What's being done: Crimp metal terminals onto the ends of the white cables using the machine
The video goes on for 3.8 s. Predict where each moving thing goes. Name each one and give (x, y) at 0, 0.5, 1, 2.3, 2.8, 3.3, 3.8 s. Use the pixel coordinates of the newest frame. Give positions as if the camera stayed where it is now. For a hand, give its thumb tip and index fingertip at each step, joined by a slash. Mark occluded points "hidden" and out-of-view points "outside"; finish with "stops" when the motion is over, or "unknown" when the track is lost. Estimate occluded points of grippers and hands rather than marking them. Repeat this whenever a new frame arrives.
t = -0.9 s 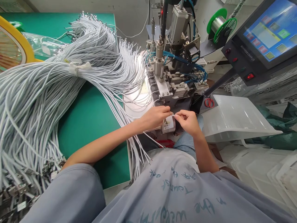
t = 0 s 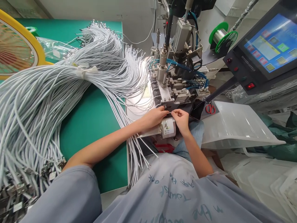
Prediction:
white cable: (170, 112) (169, 110) (168, 110) (167, 111) (168, 111) (164, 111) (152, 106)
white cable: (148, 147) (148, 147) (148, 147) (148, 147) (148, 147) (148, 147) (159, 140)
left hand: (164, 114)/(167, 116) (160, 114)/(167, 113) (161, 115)/(166, 113) (163, 115)/(167, 113) (162, 115)/(167, 113) (154, 114)/(156, 116) (173, 119)/(173, 118)
right hand: (171, 112)/(171, 113) (170, 111)/(169, 112) (170, 110)/(169, 113) (174, 111)/(169, 112) (169, 110)/(170, 113) (178, 110)/(177, 115) (159, 138)/(157, 140)

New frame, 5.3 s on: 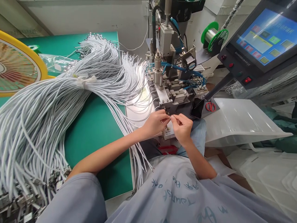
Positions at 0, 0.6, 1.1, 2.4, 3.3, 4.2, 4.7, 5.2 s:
left hand: (169, 118)/(169, 122) (167, 116)/(165, 121) (169, 118)/(170, 120) (171, 115)/(171, 119) (169, 116)/(170, 119) (167, 115)/(168, 119) (168, 114)/(169, 117) (165, 115)/(167, 115)
right hand: (172, 116)/(169, 120) (171, 115)/(168, 120) (171, 113)/(169, 119) (174, 112)/(173, 110) (172, 111)/(172, 113) (171, 113)/(170, 115) stops

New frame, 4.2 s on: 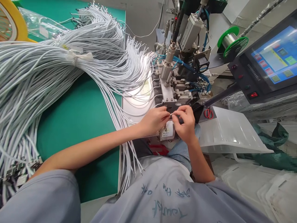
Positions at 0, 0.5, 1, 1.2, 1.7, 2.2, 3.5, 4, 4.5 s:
white cable: (171, 115) (171, 114) (169, 114) (169, 113) (169, 113) (167, 114) (155, 106) stops
left hand: (169, 116)/(168, 120) (169, 115)/(170, 118) (166, 115)/(167, 115) (164, 115)/(168, 115) (164, 115)/(167, 114) (158, 116)/(158, 118) (175, 124)/(179, 119) (174, 123)/(177, 128) (174, 124)/(175, 127)
right hand: (175, 115)/(173, 116) (174, 113)/(173, 115) (171, 113)/(171, 116) (171, 113)/(171, 116) (170, 112)/(170, 114) (169, 110)/(170, 116) (175, 126)/(180, 125) (180, 122)/(177, 121) (179, 121)/(175, 124)

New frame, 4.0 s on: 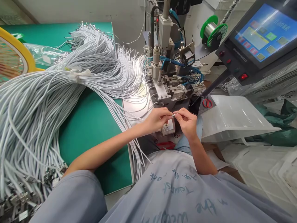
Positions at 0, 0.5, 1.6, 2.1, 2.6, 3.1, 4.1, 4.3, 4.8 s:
white cable: (174, 115) (172, 116) (171, 113) (167, 110) (166, 109) (166, 109) (162, 109) (159, 107) (152, 105)
left hand: (170, 116)/(173, 120) (170, 117)/(172, 120) (170, 115)/(172, 118) (161, 112)/(164, 114) (158, 113)/(164, 112) (159, 113)/(163, 111) (153, 112)/(154, 115) (151, 109)/(153, 109) (169, 118)/(167, 119)
right hand: (175, 114)/(172, 114) (174, 114)/(171, 118) (172, 111)/(169, 115) (168, 108)/(169, 109) (167, 108)/(168, 110) (167, 108)/(168, 110) (174, 105)/(174, 110) (153, 131)/(155, 135) (154, 137)/(150, 138)

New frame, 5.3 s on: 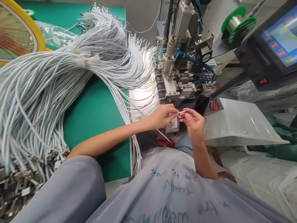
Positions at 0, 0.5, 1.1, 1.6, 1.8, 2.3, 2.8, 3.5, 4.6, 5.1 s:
white cable: (181, 113) (180, 113) (178, 111) (178, 110) (177, 108) (175, 108) (172, 106) (172, 105) (172, 105) (169, 106)
left hand: (177, 114)/(179, 117) (177, 115)/(180, 118) (171, 111)/(170, 115) (177, 113)/(176, 116) (174, 110)/(174, 114) (173, 111)/(174, 114) (167, 107)/(172, 109) (165, 108)/(171, 108) (165, 108)/(171, 108) (159, 109)/(159, 112)
right hand: (183, 113)/(182, 110) (179, 114)/(177, 114) (179, 112)/(177, 117) (179, 109)/(174, 112) (179, 108)/(174, 112) (178, 106)/(176, 112) (174, 105)/(174, 108) (173, 105)/(174, 107) (173, 103)/(173, 106) (176, 103)/(177, 108)

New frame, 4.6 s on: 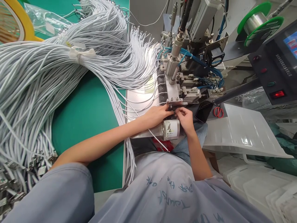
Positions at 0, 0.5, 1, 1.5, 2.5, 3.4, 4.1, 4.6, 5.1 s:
white cable: (174, 111) (171, 113) (160, 105) (160, 105) (160, 105) (160, 105) hidden hidden hidden
white cable: (159, 141) (159, 141) (165, 136) (181, 124) (180, 122) (176, 118) (174, 112) stops
left hand: (165, 114)/(172, 114) (159, 115)/(159, 118) (174, 121)/(173, 121) (179, 124)/(180, 128) (178, 124)/(179, 130) (176, 122)/(174, 126) (166, 114)/(171, 116) (164, 114)/(170, 114) (164, 114)/(171, 114)
right hand: (175, 110)/(175, 112) (178, 109)/(179, 115) (168, 141)/(165, 140) (185, 125)/(182, 124) (182, 123)/(179, 126) (181, 118)/(175, 121) (177, 112)/(175, 113) stops

